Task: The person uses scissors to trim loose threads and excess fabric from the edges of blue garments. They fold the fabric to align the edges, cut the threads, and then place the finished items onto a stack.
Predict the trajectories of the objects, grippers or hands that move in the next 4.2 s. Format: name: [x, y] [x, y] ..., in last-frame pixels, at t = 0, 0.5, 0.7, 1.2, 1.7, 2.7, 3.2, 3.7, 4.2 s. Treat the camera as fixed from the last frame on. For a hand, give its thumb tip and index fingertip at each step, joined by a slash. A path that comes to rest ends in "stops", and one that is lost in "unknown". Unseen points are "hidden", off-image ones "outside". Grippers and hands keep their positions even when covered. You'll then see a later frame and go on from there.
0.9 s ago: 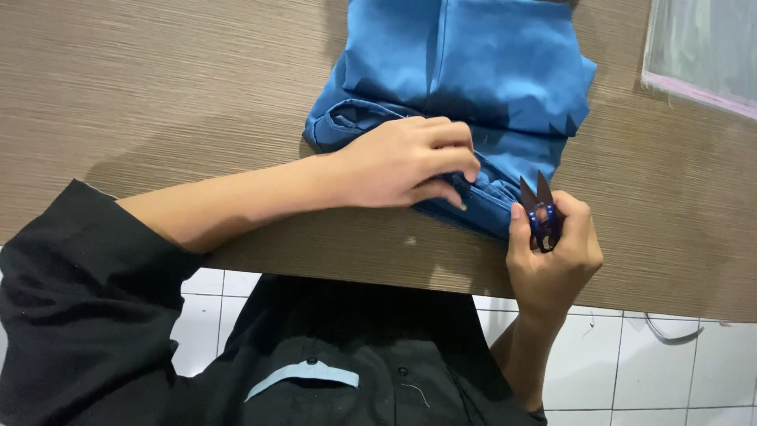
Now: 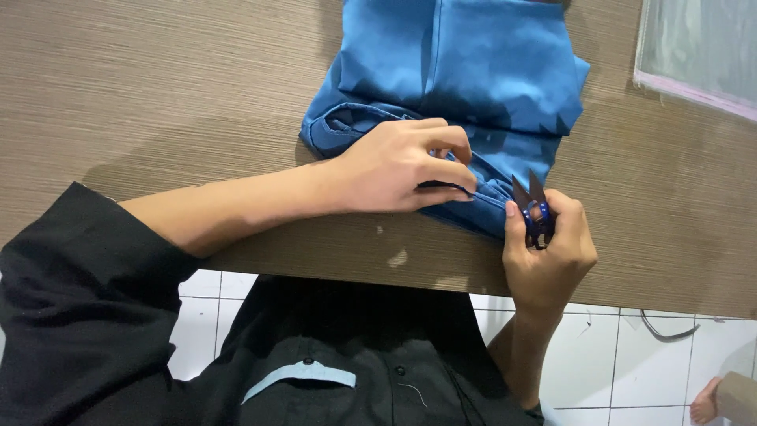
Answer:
blue garment: [450, 103] [452, 106] [452, 109] [455, 112] [459, 114] [450, 123] [453, 124] [457, 126] [449, 125]
blue thread snips: [535, 213] [535, 215] [536, 214] [480, 213] [476, 216] [521, 299] [550, 264] [527, 248] [518, 228]
left hand: [467, 199]/[468, 185] [468, 167]/[465, 165] [468, 157]/[466, 158] [469, 165]/[470, 161] [468, 172]/[470, 170] [346, 228]/[338, 196] [331, 189]/[321, 188] [358, 133]/[345, 131] [427, 220]/[435, 216]
right hand: [515, 199]/[542, 197] [516, 200]/[539, 199] [513, 201]/[539, 201] [465, 213]/[481, 215] [464, 216]/[475, 219] [471, 274]/[503, 247] [534, 224]/[541, 226] [510, 202]/[523, 203] [492, 190]/[524, 188]

